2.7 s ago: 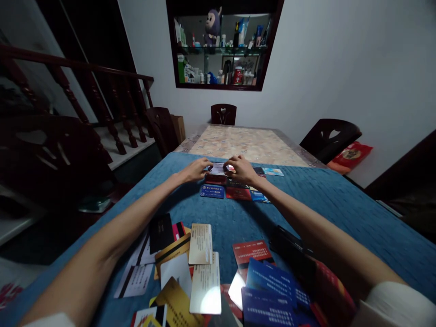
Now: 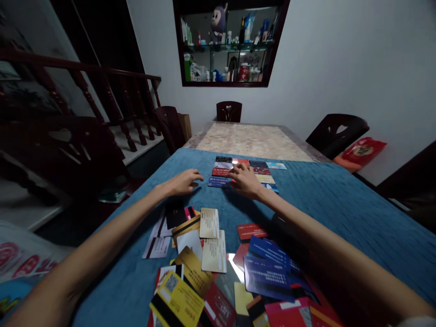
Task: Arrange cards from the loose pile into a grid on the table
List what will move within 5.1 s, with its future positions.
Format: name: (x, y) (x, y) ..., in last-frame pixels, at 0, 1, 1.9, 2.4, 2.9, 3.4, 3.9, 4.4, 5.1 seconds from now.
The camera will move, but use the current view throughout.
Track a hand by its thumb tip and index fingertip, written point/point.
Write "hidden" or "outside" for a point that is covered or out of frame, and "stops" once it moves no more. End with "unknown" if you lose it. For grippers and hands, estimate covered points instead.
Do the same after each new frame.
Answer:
black card with small white logo: (175, 213) (179, 206) (178, 204) (178, 198) (217, 198) (244, 213) stops
left hand: (197, 185)/(204, 183) (179, 208)/(186, 200) (172, 211)/(184, 200) (177, 194)/(178, 190) (208, 194)/(211, 194) (233, 214)/(234, 218) (233, 217)/(233, 223) (237, 211)/(245, 211) (242, 217)/(251, 214)
right hand: (230, 183)/(225, 178) (193, 213)/(192, 207) (187, 214)/(189, 209) (186, 200)/(183, 194) (225, 196)/(221, 194) (252, 214)/(249, 214) (253, 222)/(250, 216) (255, 205)/(251, 204) (239, 228)/(237, 211)

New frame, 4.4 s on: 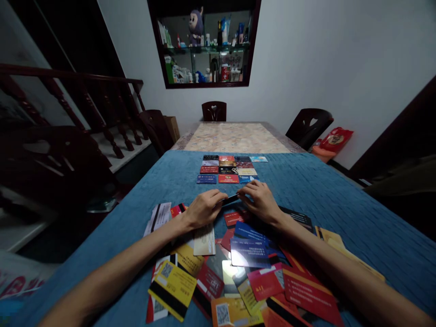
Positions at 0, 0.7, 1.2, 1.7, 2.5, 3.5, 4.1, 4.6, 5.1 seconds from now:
black card with small white logo: (230, 200) (229, 202) (228, 198) (229, 196) (227, 196) (238, 185) (263, 180) (264, 164) (263, 162)
left hand: (222, 202)/(229, 202) (227, 207)/(234, 203) (221, 201)/(229, 198) (217, 198)/(224, 194) (215, 196)/(222, 192) (224, 193)/(229, 179) (251, 188)/(256, 176) (257, 170)/(257, 164) (257, 166)/(255, 163)
right hand: (238, 195)/(235, 195) (225, 217)/(223, 203) (235, 203)/(226, 197) (241, 199)/(231, 191) (238, 202)/(232, 189) (247, 189)/(240, 177) (270, 188)/(263, 176) (272, 171)/(267, 162) (270, 167)/(266, 161)

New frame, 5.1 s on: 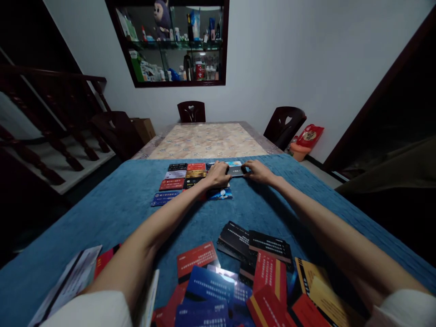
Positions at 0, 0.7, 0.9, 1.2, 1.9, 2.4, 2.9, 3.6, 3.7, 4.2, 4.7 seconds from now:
black card with lines of white text: (236, 236) (236, 236) (236, 236) (236, 236) (245, 237) (252, 237) (244, 236) (240, 225) (239, 224) (238, 221) (235, 214)
left hand: (230, 176)/(229, 172) (230, 176)/(229, 175) (231, 175)/(230, 176) (231, 175)/(231, 176) (257, 244)/(266, 241) (243, 253)/(248, 250) (237, 249)/(235, 252) (223, 229)/(234, 232) (223, 229)/(235, 230) (218, 225)/(232, 224) (215, 218)/(228, 216)
right hand: (245, 175)/(240, 169) (243, 175)/(239, 171) (243, 175)/(240, 171) (243, 175)/(240, 170) (255, 196)/(250, 193) (256, 236)/(249, 230) (247, 248)/(242, 237) (250, 230)/(247, 233) (251, 230)/(245, 231) (250, 230)/(242, 223) (249, 222)/(239, 211)

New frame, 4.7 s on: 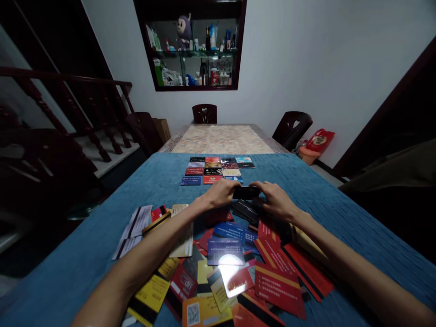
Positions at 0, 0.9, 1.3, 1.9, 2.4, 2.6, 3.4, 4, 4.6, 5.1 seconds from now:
black card with lines of white text: (246, 193) (242, 185) (240, 185) (233, 172) (219, 157) (211, 154) (197, 155) (197, 157) (198, 158) (196, 160)
left hand: (232, 192)/(241, 192) (227, 182)/(237, 180) (227, 183)/(235, 176) (223, 175)/(230, 166) (210, 160)/(217, 152) (203, 158)/(210, 150) (192, 159)/(196, 154) (191, 161)/(196, 161) (192, 161)/(195, 162) (189, 160)/(193, 158)
right hand: (257, 197)/(249, 189) (253, 190)/(250, 178) (250, 190)/(247, 180) (241, 179)/(240, 167) (226, 163)/(223, 152) (218, 160)/(216, 151) (204, 159)/(201, 154) (205, 161)/(201, 158) (204, 160)/(203, 159) (204, 159)/(204, 155)

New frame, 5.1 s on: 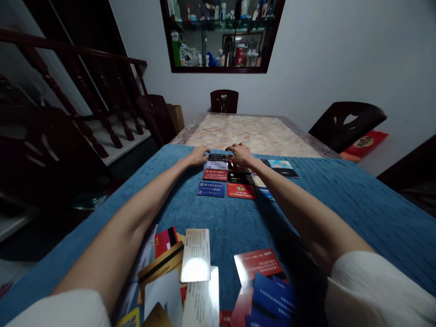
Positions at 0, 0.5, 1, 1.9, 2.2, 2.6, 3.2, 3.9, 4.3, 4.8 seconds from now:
black and gold card with cream back: (196, 254) (196, 254) (196, 254) (204, 260) (205, 253) (208, 254) (204, 230) (211, 229) (210, 229) (209, 225)
left hand: (207, 157)/(211, 154) (202, 172)/(209, 168) (198, 212)/(205, 209) (202, 297)/(192, 279) (207, 284)/(198, 258) (192, 264)/(197, 266) (186, 224)/(192, 234) (190, 224)/(198, 229) (190, 228)/(196, 233) (191, 229)/(193, 230)
right hand: (227, 156)/(225, 151) (231, 170)/(227, 165) (221, 217)/(211, 209) (219, 251)/(205, 240) (219, 252)/(205, 237) (216, 250)/(209, 238) (218, 234)/(211, 228) (233, 231)/(221, 223) (232, 232)/(221, 224) (229, 233)/(218, 219)

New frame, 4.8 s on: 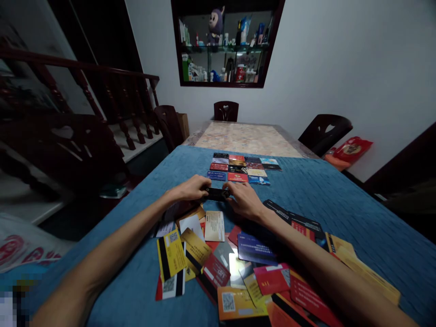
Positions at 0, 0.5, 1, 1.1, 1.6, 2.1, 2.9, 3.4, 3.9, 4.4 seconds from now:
black and gold card with cream back: (216, 194) (217, 191) (219, 189) (219, 190) (219, 191) (232, 187) (239, 170) stops
left hand: (205, 194)/(206, 195) (205, 190)/(208, 191) (208, 189)/(213, 189) (208, 189)/(214, 186) (208, 191)/(213, 186) (218, 194)/(229, 182) (230, 175)/(236, 170) (231, 171)/(236, 167) (230, 171)/(235, 168) (230, 170)/(234, 171)
right hand: (229, 198)/(222, 190) (227, 198)/(223, 184) (230, 195)/(226, 182) (231, 195)/(226, 183) (233, 198)/(229, 187) (243, 196)/(238, 181) (248, 175)/(243, 166) (247, 173)/(244, 169) unknown

